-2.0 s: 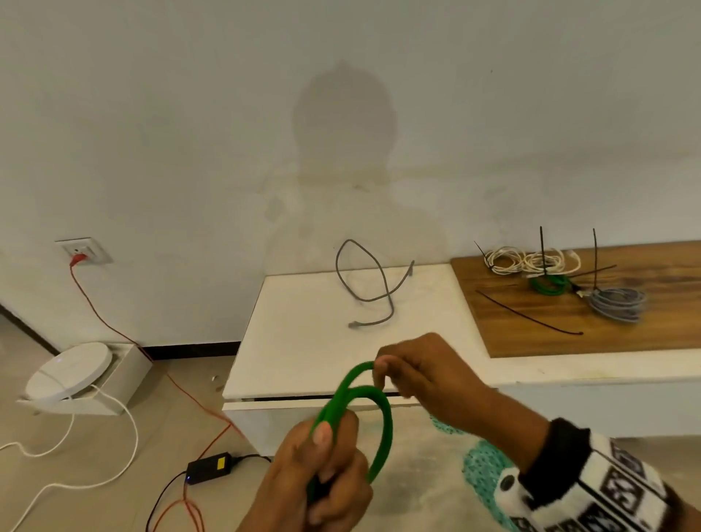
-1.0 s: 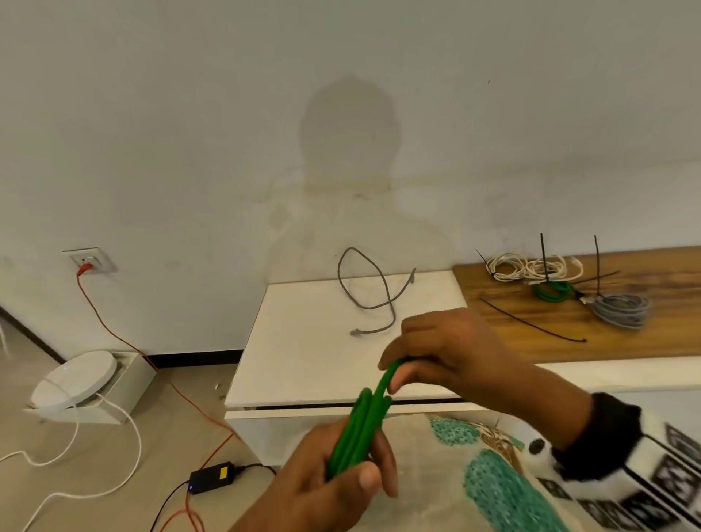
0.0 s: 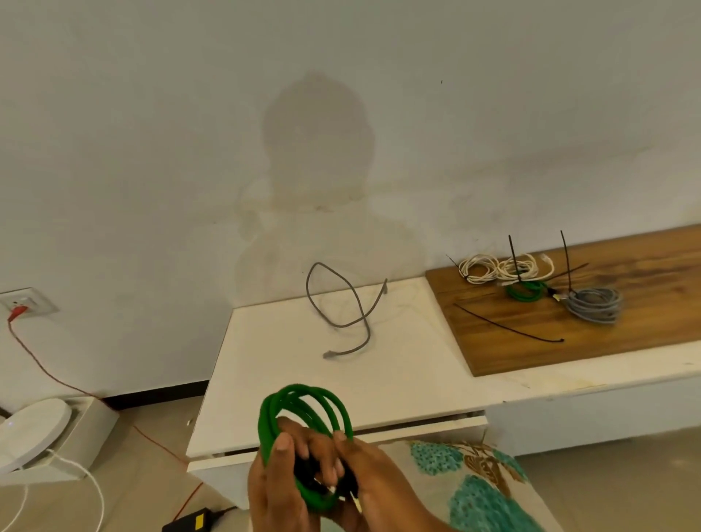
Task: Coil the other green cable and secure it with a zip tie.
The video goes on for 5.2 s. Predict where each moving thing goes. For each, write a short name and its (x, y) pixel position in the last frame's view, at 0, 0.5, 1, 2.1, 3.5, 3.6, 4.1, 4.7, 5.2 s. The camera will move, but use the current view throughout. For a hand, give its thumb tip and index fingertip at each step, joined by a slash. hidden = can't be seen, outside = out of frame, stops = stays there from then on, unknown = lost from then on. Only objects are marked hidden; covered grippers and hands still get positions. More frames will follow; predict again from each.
thick green cable: (305, 437) (328, 375) (342, 334) (305, 349) (326, 486) (328, 485) (322, 486) (321, 482) (315, 514)
black zip tie: (507, 328) (507, 328) (507, 328) (418, 294) outside outside outside outside outside
right hand: (329, 426)/(331, 445) (345, 368)/(349, 353) (390, 312)/(390, 302) (445, 275)/(440, 285) (346, 502)/(331, 512) (348, 503)/(333, 517) (365, 508)/(344, 510) (446, 444)/(409, 387) (335, 450)/(297, 431)

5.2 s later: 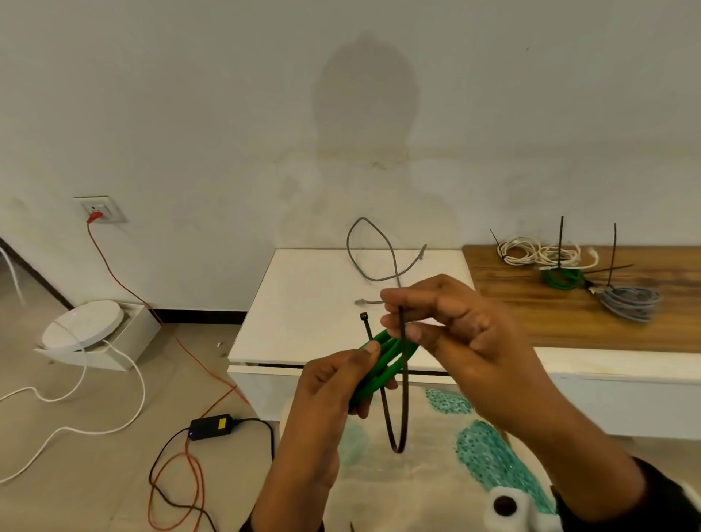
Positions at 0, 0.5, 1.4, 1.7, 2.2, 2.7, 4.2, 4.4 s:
thick green cable: (383, 364) (390, 361) (337, 336) (335, 333) (346, 334) (372, 343) (350, 340) (347, 341)
black zip tie: (399, 448) (394, 441) (347, 438) (345, 422) (364, 364) (417, 419) (451, 368) (453, 384)
left hand: (372, 345)/(399, 384) (377, 346)/(409, 376) (328, 327)/(350, 363) (324, 325)/(350, 344) (343, 327)/(367, 348) (345, 328)/(362, 336) (329, 330)/(333, 355) (324, 332)/(331, 356)
right hand: (403, 326)/(380, 300) (423, 314)/(410, 298) (359, 452)/(354, 347) (324, 414)/(327, 384) (362, 382)/(354, 381) (374, 361)/(356, 368) (503, 372)/(462, 384) (496, 402)/(468, 405)

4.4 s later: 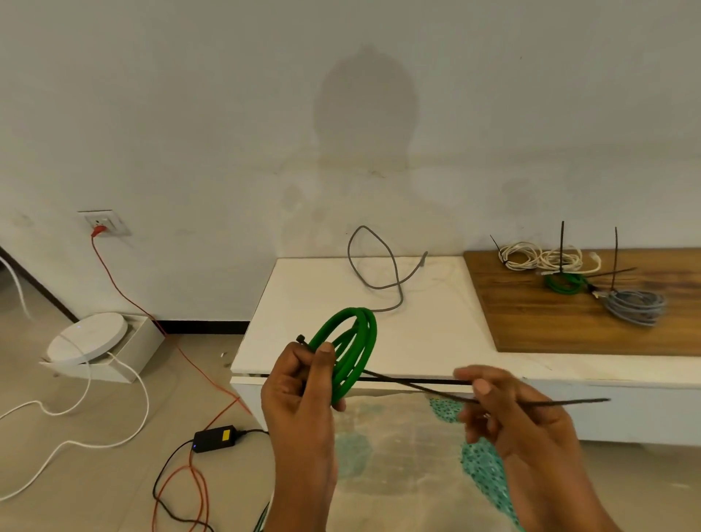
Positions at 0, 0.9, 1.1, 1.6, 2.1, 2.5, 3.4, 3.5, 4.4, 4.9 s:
thick green cable: (345, 353) (394, 390) (398, 407) (408, 419) (407, 432) (412, 436) (434, 449) (444, 451) (452, 463) (443, 463)
black zip tie: (451, 396) (466, 476) (456, 494) (491, 512) (497, 521) outside (545, 507) (546, 510) (444, 492) (519, 487)
left hand: (323, 344)/(329, 369) (369, 360)/(374, 406) (383, 364)/(379, 421) (399, 386)/(383, 442) (391, 395)/(382, 446) (397, 396)/(389, 450) (416, 410)/(406, 463) (424, 414)/(413, 467) (439, 432)/(431, 459) (428, 417)/(423, 465)
right hand: (493, 415)/(467, 417) (401, 314)/(380, 275) (382, 336)/(365, 317) (382, 368)/(389, 342) (383, 373)/(388, 355) (389, 379)/(390, 364) (412, 388)/(398, 373) (415, 380)/(396, 366) (411, 386)/(403, 391) (417, 387)/(386, 379)

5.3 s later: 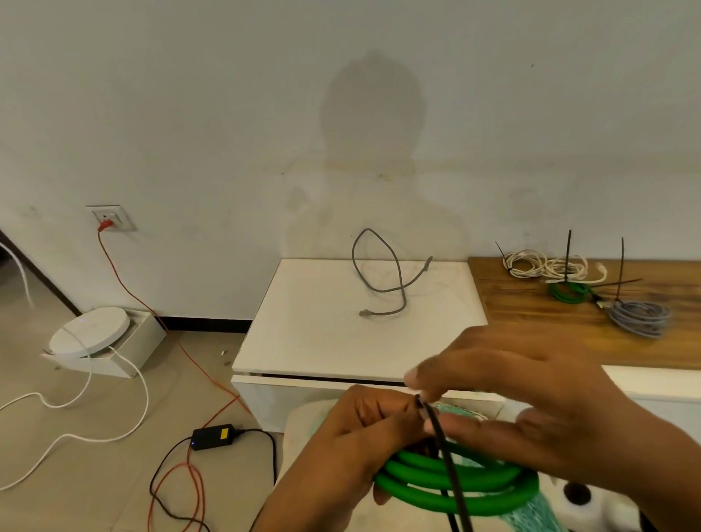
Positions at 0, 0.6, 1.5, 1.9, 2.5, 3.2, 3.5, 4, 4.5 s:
thick green cable: (455, 477) (445, 443) (446, 439) (447, 446) (452, 423) (456, 428) (443, 413) (416, 395) (438, 395)
black zip tie: (460, 500) (432, 480) (395, 507) (352, 514) (420, 368) (475, 361) (440, 356) (445, 362) (467, 329)
left hand: (440, 423)/(451, 461) (437, 410)/(440, 437) (441, 385)/(436, 430) (431, 396)/(438, 440) (430, 378)/(449, 418) (443, 409)/(455, 448) (433, 386)/(430, 409) (448, 409)/(437, 348) (454, 421)/(455, 407)
right hand: (426, 414)/(403, 383) (426, 388)/(407, 381) (405, 370)/(397, 365) (415, 379)/(404, 374) (468, 302)/(457, 301) (470, 257)/(462, 256) (403, 265)/(375, 259) (443, 303)/(438, 282) (479, 247)/(495, 215)

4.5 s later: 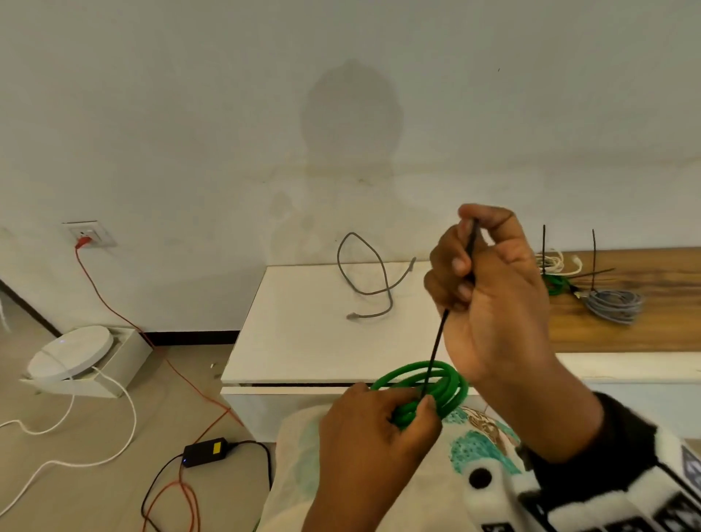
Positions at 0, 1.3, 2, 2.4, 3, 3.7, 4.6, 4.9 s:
thick green cable: (421, 392) (395, 410) (404, 369) (413, 354) (442, 311) (492, 276) (484, 259) (455, 243)
black zip tie: (441, 326) (395, 337) (401, 301) (423, 284) (450, 271) (515, 247) (511, 252) (464, 235)
left hand: (435, 415)/(438, 402) (418, 436)/(400, 447) (421, 385)/(425, 386) (436, 360)/(426, 378) (453, 313)/(446, 318) (406, 312)/(404, 301) (443, 265)/(452, 264) (421, 239)/(427, 225)
right hand: (450, 247)/(460, 216) (378, 385)/(376, 391) (400, 356)/(397, 340) (414, 324)/(415, 321) (444, 328)/(438, 324) (485, 285)/(489, 278) (508, 255)/(495, 261) (489, 244)/(469, 252)

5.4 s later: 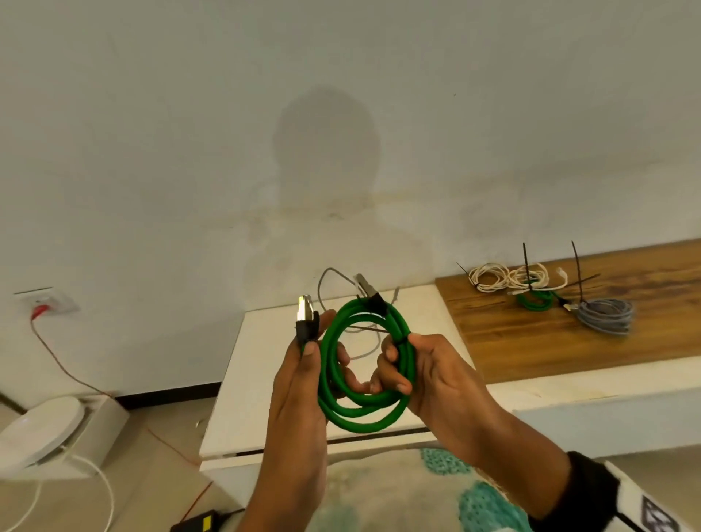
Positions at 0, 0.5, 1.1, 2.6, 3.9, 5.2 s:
thick green cable: (366, 364) (318, 422) (326, 439) outside outside outside
black zip tie: (378, 331) (372, 359) (363, 402) (319, 464) (356, 430) (395, 480)
left hand: (309, 345)/(332, 319) (213, 413)/(261, 355) (268, 446)/(255, 371) outside/(283, 481) (307, 464)/(286, 470) (326, 526)/(298, 484)
right hand: (412, 335)/(387, 360) (365, 362)/(322, 398) (356, 376)/(324, 407) (325, 445)/(314, 435) (321, 465)/(314, 455) (343, 458)/(333, 451)

